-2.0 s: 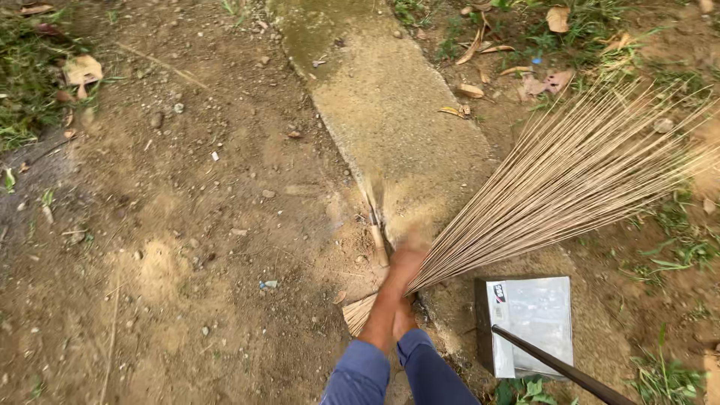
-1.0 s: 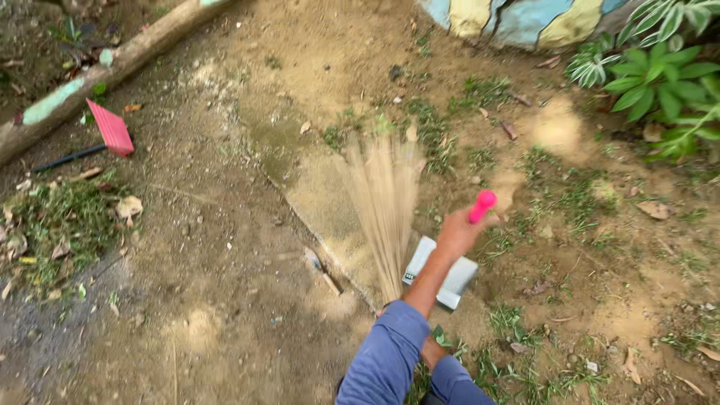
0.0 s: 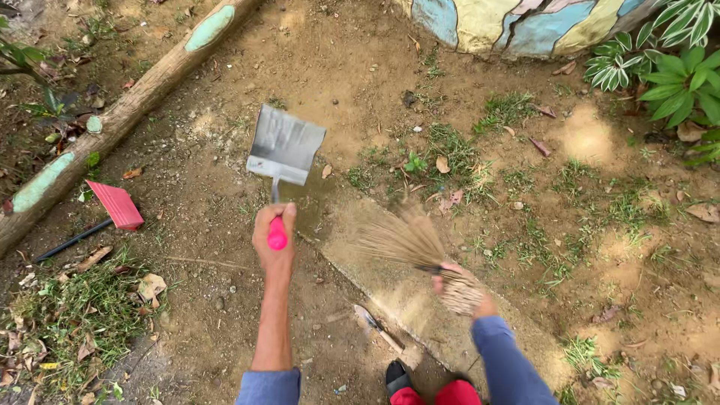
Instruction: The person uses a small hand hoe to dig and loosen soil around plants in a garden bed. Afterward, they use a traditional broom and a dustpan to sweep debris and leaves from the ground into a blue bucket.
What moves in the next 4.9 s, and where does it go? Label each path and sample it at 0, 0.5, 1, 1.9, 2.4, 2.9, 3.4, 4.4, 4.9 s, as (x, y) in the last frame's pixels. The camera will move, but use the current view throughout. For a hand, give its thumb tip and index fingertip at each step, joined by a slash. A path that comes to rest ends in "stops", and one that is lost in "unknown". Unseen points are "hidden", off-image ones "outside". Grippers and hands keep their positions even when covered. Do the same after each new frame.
stick broom: (425, 253) (367, 262) (400, 239) (395, 201) (374, 179) (458, 181) (404, 140) (374, 113) (363, 94)
metal dustpan with long pink-tipped handle: (285, 149) (270, 206) (276, 207) (292, 215) (308, 177) (325, 165) (343, 147) (343, 140) (336, 131)
left hand: (291, 209)/(287, 211) (254, 232)/(254, 241) (231, 223)/(234, 229) (255, 209)/(255, 217) (279, 178)/(278, 186) (293, 154)/(292, 162) (314, 124)/(311, 131) (332, 126)/(326, 127) (332, 121)/(324, 124)
right hand: (450, 267)/(441, 271) (372, 275)/(367, 286) (423, 247)/(414, 254) (403, 210)/(399, 214) (364, 194)/(361, 200) (442, 196)/(440, 198) (407, 156)/(400, 160) (380, 124)/(375, 127) (346, 102)/(345, 105)

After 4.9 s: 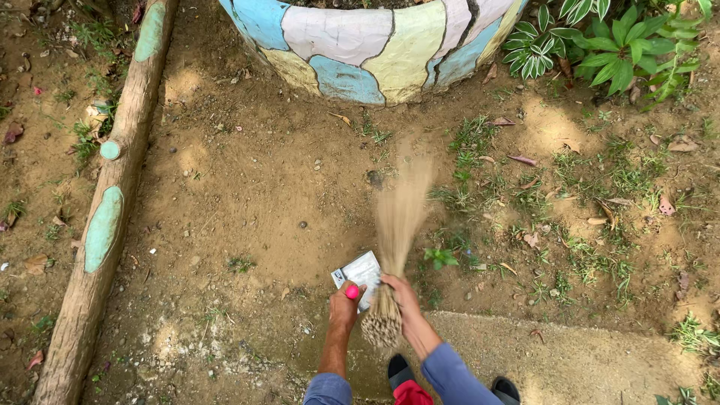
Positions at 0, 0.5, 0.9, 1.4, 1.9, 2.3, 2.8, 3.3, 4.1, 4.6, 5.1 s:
stick broom: (394, 253) (444, 216) (435, 191) (472, 187) (476, 152) (333, 128) (401, 146) (378, 134) (290, 132) (179, 106) (133, 92)
metal dustpan with long pink-tipped handle: (359, 278) (368, 276) (382, 256) (379, 209) (362, 176) (351, 163) (352, 183) (345, 178) (272, 175) (181, 176) (140, 146)
left hand: (364, 288)/(356, 294) (363, 277)/(355, 281) (354, 237)/(348, 243) (356, 208)/(345, 210) (344, 182)/(336, 185) (333, 174)/(329, 178) (346, 182)/(340, 186) (343, 180)/(336, 186) (255, 187)/(253, 193) (164, 183)/(164, 189) (128, 162)/(128, 168)
right hand: (385, 277)/(381, 277) (465, 222)/(453, 222) (429, 217)/(423, 224) (489, 193)/(477, 198) (464, 169)/(455, 171) (343, 140)/(332, 152) (423, 155)/(412, 157) (386, 144)/(379, 150) (297, 136)/(290, 147) (195, 125)/(193, 140) (140, 105)/(139, 119)

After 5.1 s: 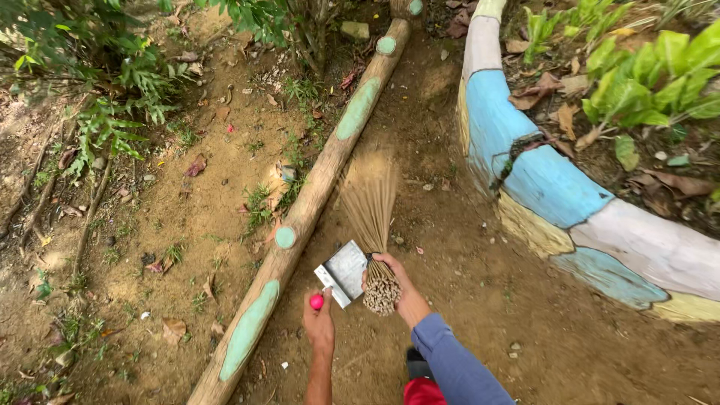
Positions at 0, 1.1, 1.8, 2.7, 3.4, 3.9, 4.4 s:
stick broom: (374, 236) (347, 206) (389, 204) (363, 207) (371, 219) (513, 338) (583, 370)
metal dustpan with long pink-tipped handle: (343, 273) (345, 232) (358, 220) (334, 226) (340, 234) (405, 260) (447, 294)
left hand: (327, 292)/(322, 294) (320, 245)/(323, 245) (354, 233)/(350, 238) (325, 226)/(321, 230) (325, 222)/(321, 226) (375, 246)/(373, 247) (410, 274)/(405, 274)
right hand: (375, 253)/(368, 270) (332, 217)/(322, 232) (382, 208)/(376, 217) (363, 222)/(353, 224) (370, 236)/(363, 237) (517, 362)/(494, 355) outside/(587, 393)

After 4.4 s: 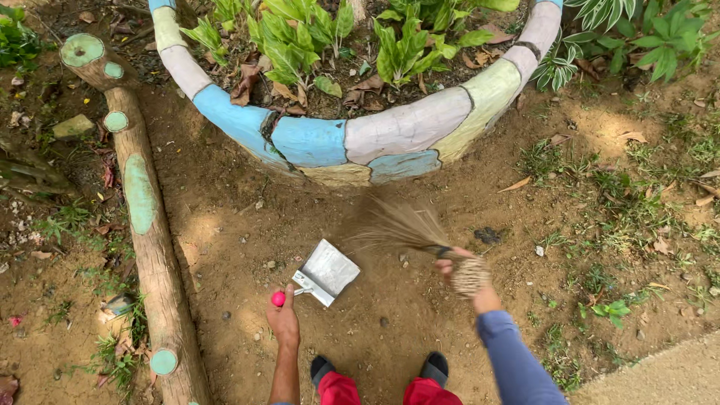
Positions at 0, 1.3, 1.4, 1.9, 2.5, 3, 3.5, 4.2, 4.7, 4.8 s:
stick broom: (428, 239) (470, 250) (483, 245) (582, 251) (607, 248) (510, 219) (670, 219) (660, 264) (711, 272) (680, 282)
metal dustpan with long pink-tipped handle: (326, 272) (378, 267) (389, 268) (448, 259) (460, 261) (470, 254) (497, 258) (550, 222) (531, 241) (529, 243)
left hand: (290, 286)/(287, 289) (358, 283)/(352, 287) (364, 285)/(358, 288) (418, 280)/(413, 283) (453, 273)/(445, 275) (461, 277)/(456, 279) (485, 273)/(480, 275) (537, 247)/(530, 248) (531, 256)/(523, 258) (534, 262)/(525, 265)
right hand: (455, 249)/(440, 249) (492, 264)/(475, 272) (508, 255)/(490, 259) (592, 278)/(576, 282) (607, 288)/(596, 285) (528, 224)/(516, 229) (693, 225)/(676, 228) (698, 285)/(671, 285) outside/(704, 311) (712, 310)/(687, 316)

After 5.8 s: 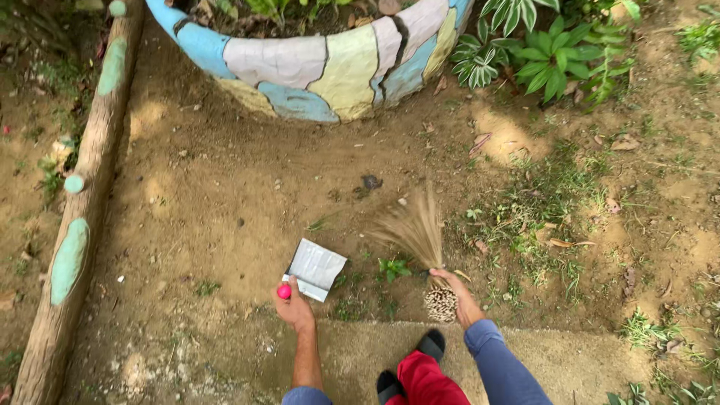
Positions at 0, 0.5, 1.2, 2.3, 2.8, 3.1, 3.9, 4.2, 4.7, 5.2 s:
stick broom: (425, 250) (356, 265) (375, 244) (480, 299) (488, 274) (480, 301) (461, 323) (524, 289) (518, 328) (600, 265)
metal dustpan with long pink-tipped handle: (314, 269) (278, 269) (279, 292) (335, 277) (348, 277) (350, 279) (355, 262) (368, 250) (415, 225) (450, 239)
left hand: (291, 279)/(287, 283) (267, 291)/(263, 295) (262, 308)/(258, 312) (327, 292)/(320, 297) (340, 295)/(333, 299) (345, 291)/(340, 296) (364, 286)/(349, 280) (378, 278)/(360, 269) (419, 261)/(400, 249) (452, 271)/(435, 263)
right hand: (432, 272)/(426, 281) (364, 298)/(359, 305) (380, 266)/(378, 271) (469, 343)/(469, 340) (511, 289)/(501, 298) (489, 327)/(482, 333) (486, 352)/(474, 358) (548, 316)/(540, 320) (563, 356)/(550, 361) (630, 301)/(615, 303)

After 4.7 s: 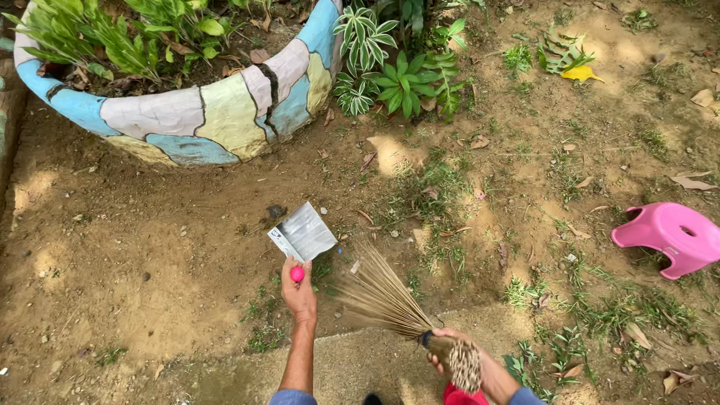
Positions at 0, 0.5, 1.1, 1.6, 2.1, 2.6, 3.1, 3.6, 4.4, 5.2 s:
stick broom: (399, 313) (463, 250) (460, 233) (551, 236) (566, 230) (434, 238) (448, 230) (548, 180) (517, 190) (496, 175)
metal dustpan with long pink-tipped handle: (303, 234) (337, 243) (349, 238) (379, 205) (382, 170) (382, 172) (371, 169) stops
left hand: (308, 265)/(292, 257) (340, 271)/(326, 266) (365, 258)/(345, 255) (385, 217)/(373, 215) (399, 173)/(389, 174) (405, 166)/(394, 169) (394, 163)/(390, 166) (394, 153)/(383, 158) (395, 153)/(385, 164) (390, 157)/(384, 169)
right hand: (433, 329)/(428, 337) (484, 275)/(480, 280) (485, 251)/(479, 257) (592, 281)/(580, 285) (534, 258)/(565, 255) (429, 268)/(442, 257) (485, 270)/(472, 244) (536, 212)/(550, 202) (596, 211)/(559, 193) (531, 202)/(517, 185)

